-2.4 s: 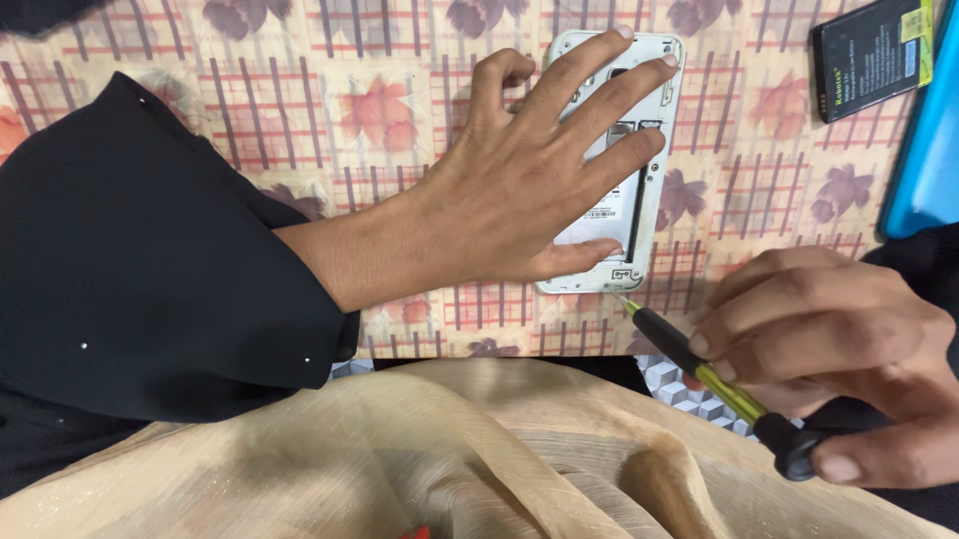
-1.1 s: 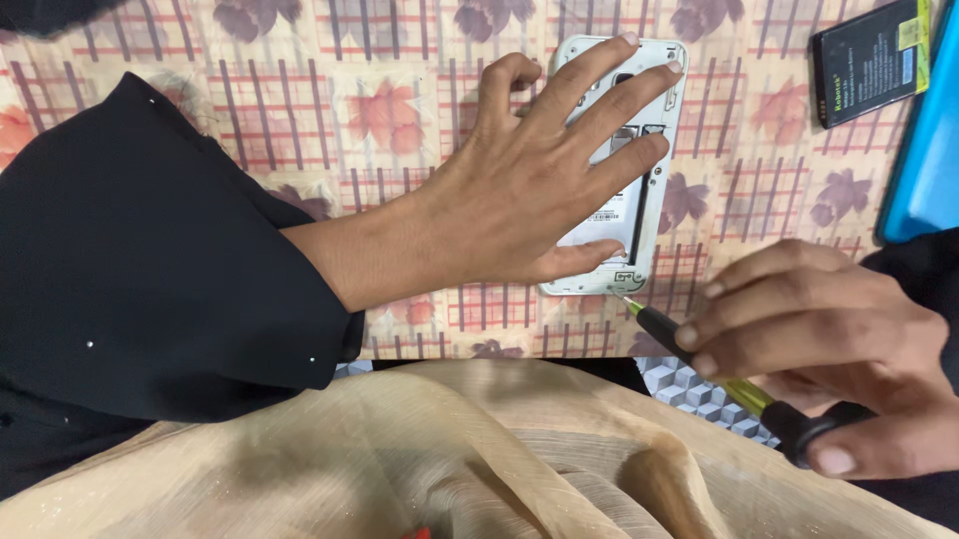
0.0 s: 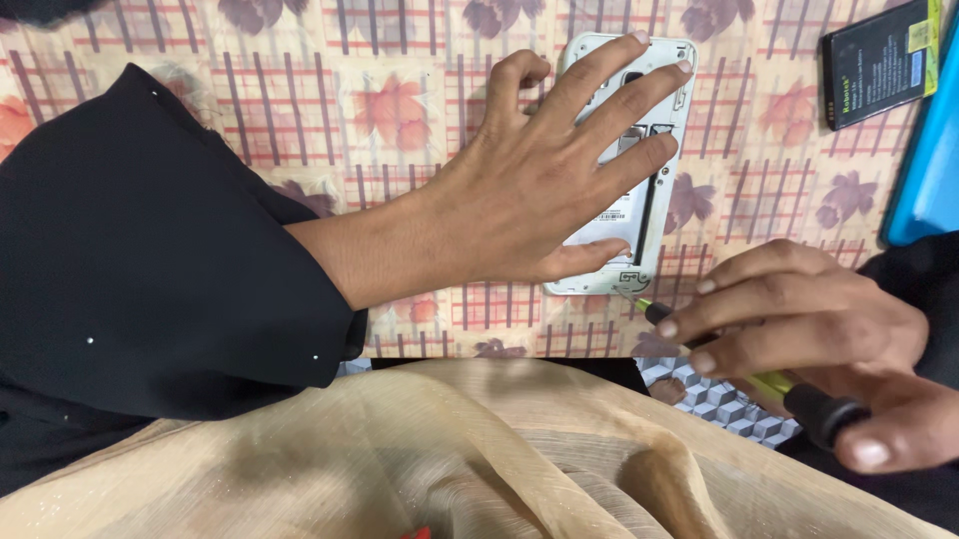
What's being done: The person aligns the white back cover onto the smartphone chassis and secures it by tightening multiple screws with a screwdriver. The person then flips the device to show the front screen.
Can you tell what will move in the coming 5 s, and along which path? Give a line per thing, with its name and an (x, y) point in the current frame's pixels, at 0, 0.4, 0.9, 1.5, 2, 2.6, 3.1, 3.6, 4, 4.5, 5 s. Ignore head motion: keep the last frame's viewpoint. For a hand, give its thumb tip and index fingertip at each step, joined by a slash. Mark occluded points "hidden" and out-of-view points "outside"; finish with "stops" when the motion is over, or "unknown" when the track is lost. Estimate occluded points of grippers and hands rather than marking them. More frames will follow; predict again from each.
white smartphone: (620, 165) (621, 164) (623, 163) (624, 162) (630, 159) stops
black and yellow screwdriver: (742, 368) (740, 365) (739, 373) (751, 378) (722, 363) (714, 347) (724, 332) (722, 340) (728, 327) (740, 327) (729, 340)
right hand: (824, 437)/(825, 433) (824, 450)/(743, 400) (846, 427)/(692, 352) (866, 426)/(704, 351) (814, 419)/(659, 345) (796, 418)/(773, 370) (793, 397)/(797, 369) (739, 405)/(815, 372) (702, 372)/(854, 366) (803, 371)/(748, 326) (870, 389)/(705, 353)

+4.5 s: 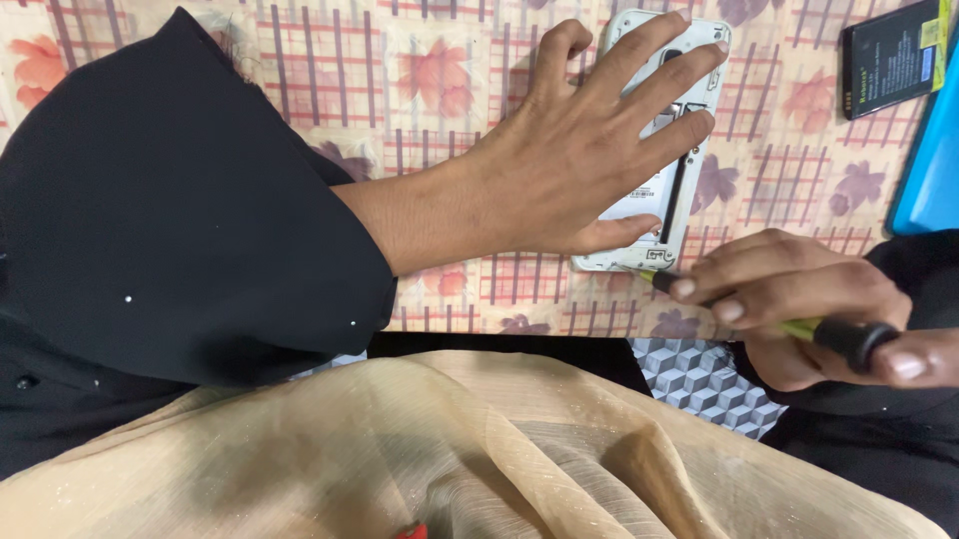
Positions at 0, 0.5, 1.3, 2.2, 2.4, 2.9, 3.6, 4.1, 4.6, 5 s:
black and yellow screwdriver: (749, 310) (741, 320) (749, 327) (734, 328) (740, 323) (750, 325) (727, 313) (683, 327) (690, 311) (687, 308)
right hand: (810, 353)/(757, 309) (881, 368)/(715, 333) (894, 360)/(681, 327) (781, 370)/(737, 308) (836, 363)/(712, 309) (837, 370)/(755, 316) (839, 352)/(683, 302) (761, 383)/(748, 353) (730, 375)/(758, 349) (657, 357)/(784, 338)

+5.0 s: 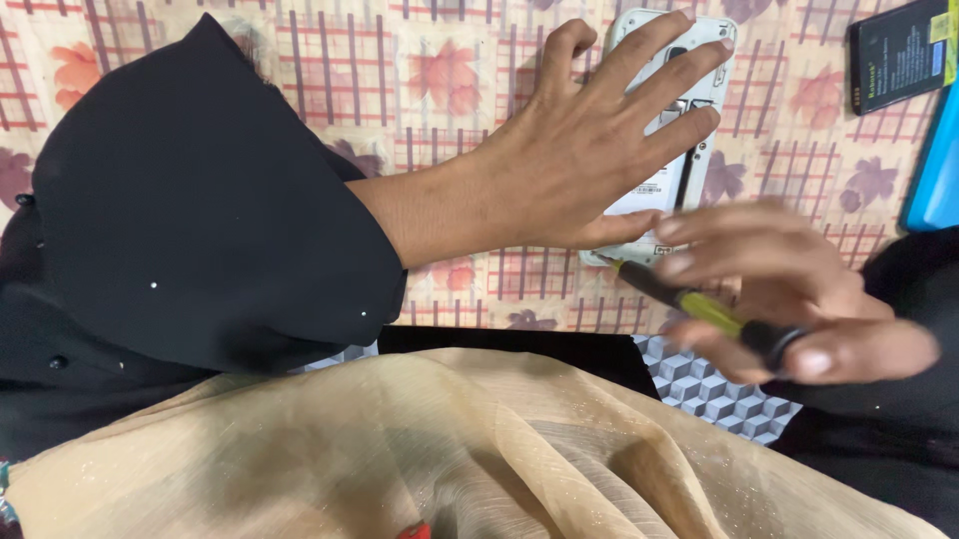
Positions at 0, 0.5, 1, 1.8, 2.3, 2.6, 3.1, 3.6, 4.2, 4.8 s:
white smartphone: (658, 139) (656, 140) (655, 140) (658, 141) (658, 141) (654, 144) (642, 209) stops
black and yellow screwdriver: (694, 304) (702, 300) (693, 307) (692, 324) (694, 296) (712, 333) (833, 110) (826, 158) (824, 166) (819, 158)
left hand: (640, 219)/(696, 116) (640, 219)/(697, 116) (639, 221)/(698, 115) (644, 220)/(699, 117) (649, 210)/(697, 75) (653, 148)/(689, 6) (646, 219)/(706, 55) (645, 225)/(713, 69) (643, 229)/(715, 60) (642, 234)/(709, 67)
right hand: (664, 353)/(791, 334) (721, 349)/(715, 318) (759, 353)/(757, 339) (790, 362)/(722, 320) (769, 326)/(686, 301) (772, 354)/(687, 314) (751, 130)/(931, 109) (757, 181)/(783, 155) (740, 182)/(921, 130) (766, 203)/(922, 167)

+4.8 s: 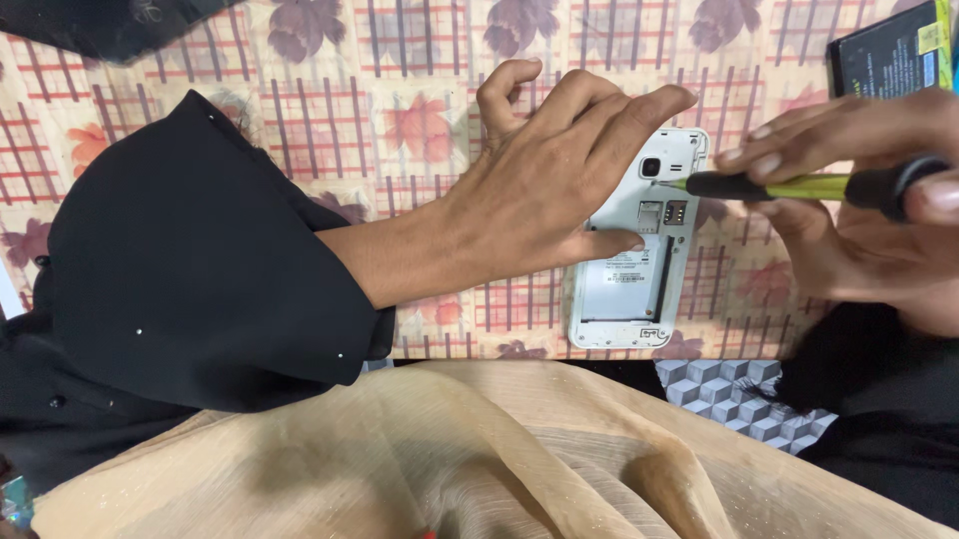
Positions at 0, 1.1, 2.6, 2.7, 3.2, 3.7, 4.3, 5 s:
black and yellow screwdriver: (791, 186) (788, 184) (796, 172) (798, 171) (775, 198) (787, 184) (818, 255) (819, 239)
left hand: (637, 258)/(681, 104) (641, 254)/(683, 99) (628, 252)/(672, 108) (628, 253)/(671, 107) (631, 257)/(669, 109) (632, 254)/(675, 93) (633, 239)/(667, 97) (603, 237)/(666, 93)
right hand: (752, 225)/(876, 200) (745, 201)/(803, 178) (718, 240)/(911, 184) (712, 222)/(917, 173) (689, 236)/(862, 191) (716, 205)/(910, 162) (768, 267)/(785, 226) (766, 249)/(783, 208)

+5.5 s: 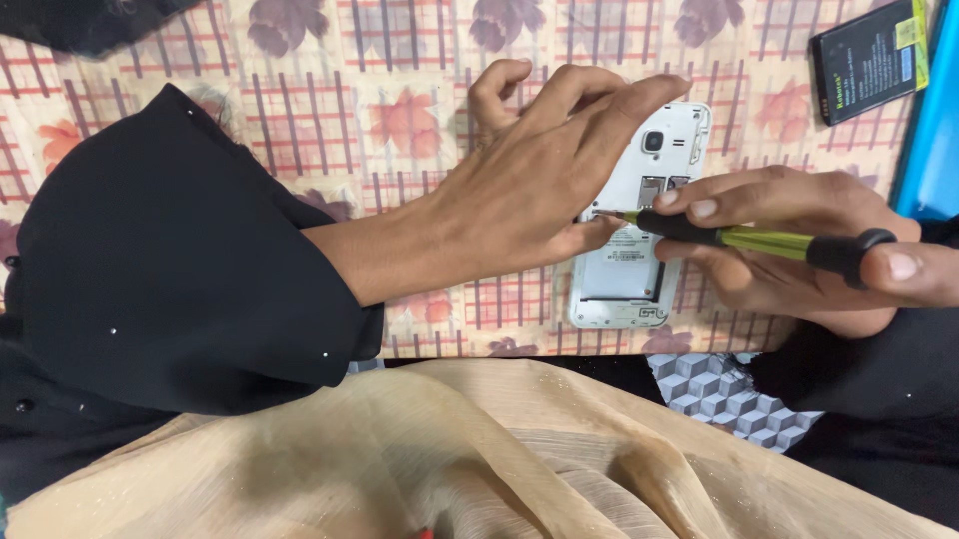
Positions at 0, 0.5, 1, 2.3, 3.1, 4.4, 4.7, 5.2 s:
black and yellow screwdriver: (737, 238) (743, 237) (722, 237) (726, 215) (731, 204) (732, 244) (736, 242) (727, 243)
left hand: (618, 237)/(673, 90) (600, 250)/(677, 100) (602, 252)/(677, 99) (600, 243)/(678, 94) (608, 247)/(672, 99) (606, 271)/(679, 113) (606, 277)/(678, 111) (616, 282)/(677, 100)
right hand: (718, 274)/(701, 224) (719, 271)/(705, 222) (690, 250)/(741, 193) (684, 241)/(846, 216) (680, 220)/(776, 173) (663, 241)/(822, 233) (670, 259)/(816, 272) (711, 289)/(729, 220)

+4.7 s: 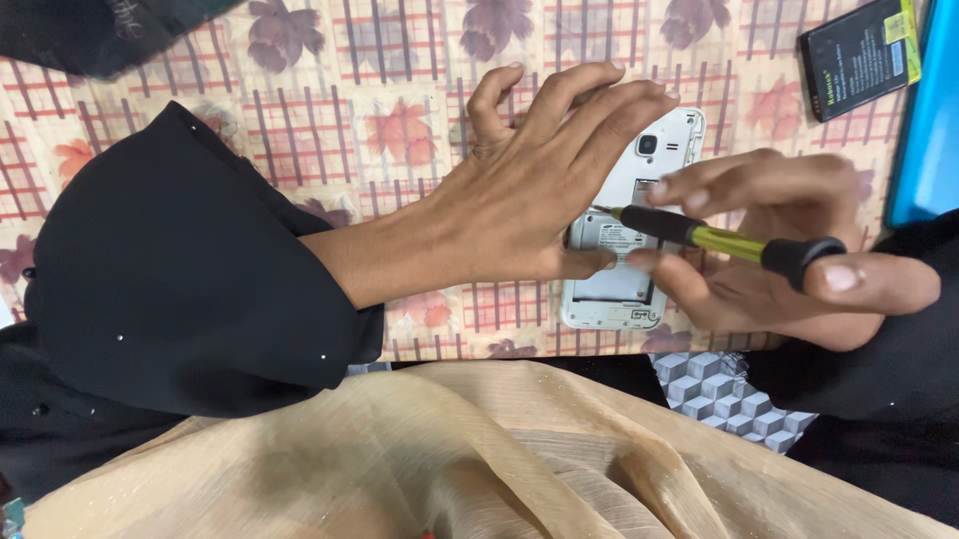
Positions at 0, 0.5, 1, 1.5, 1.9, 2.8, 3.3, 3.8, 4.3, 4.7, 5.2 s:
white smartphone: (632, 217) (634, 219) (631, 218) (629, 193) (629, 180) (630, 180) (628, 184) (622, 185) (594, 180) (591, 180) (600, 146)
black and yellow screwdriver: (712, 240) (704, 241) (701, 247) (817, 33) (764, 45) (726, 91) (726, 91) (726, 91) (726, 91) (772, 91) (769, 85)
black phone battery: (859, 58) (859, 58) (859, 58) (884, 41) (911, 24) (853, 62) stops
left hand: (598, 277)/(661, 112) (607, 282)/(658, 102) (603, 269)/(655, 84) (613, 202)/(632, 48) (615, 192)/(626, 53) (613, 210)/(614, 1) (608, 204)/(612, 39) (606, 198)/(603, 53) (571, 217)/(582, 60) (573, 200)/(579, 63) (584, 156)/(582, 58)
right hand: (656, 258)/(787, 268) (696, 287)/(708, 218) (766, 294)/(680, 246) (823, 109)/(835, 4) (762, 102)/outside (648, 189)/(683, 50) (648, 190)/(689, 66) (654, 186)/(707, 78) (703, 121)/(744, 12) (729, 98)/(753, 31) (652, 210)/(655, 176)

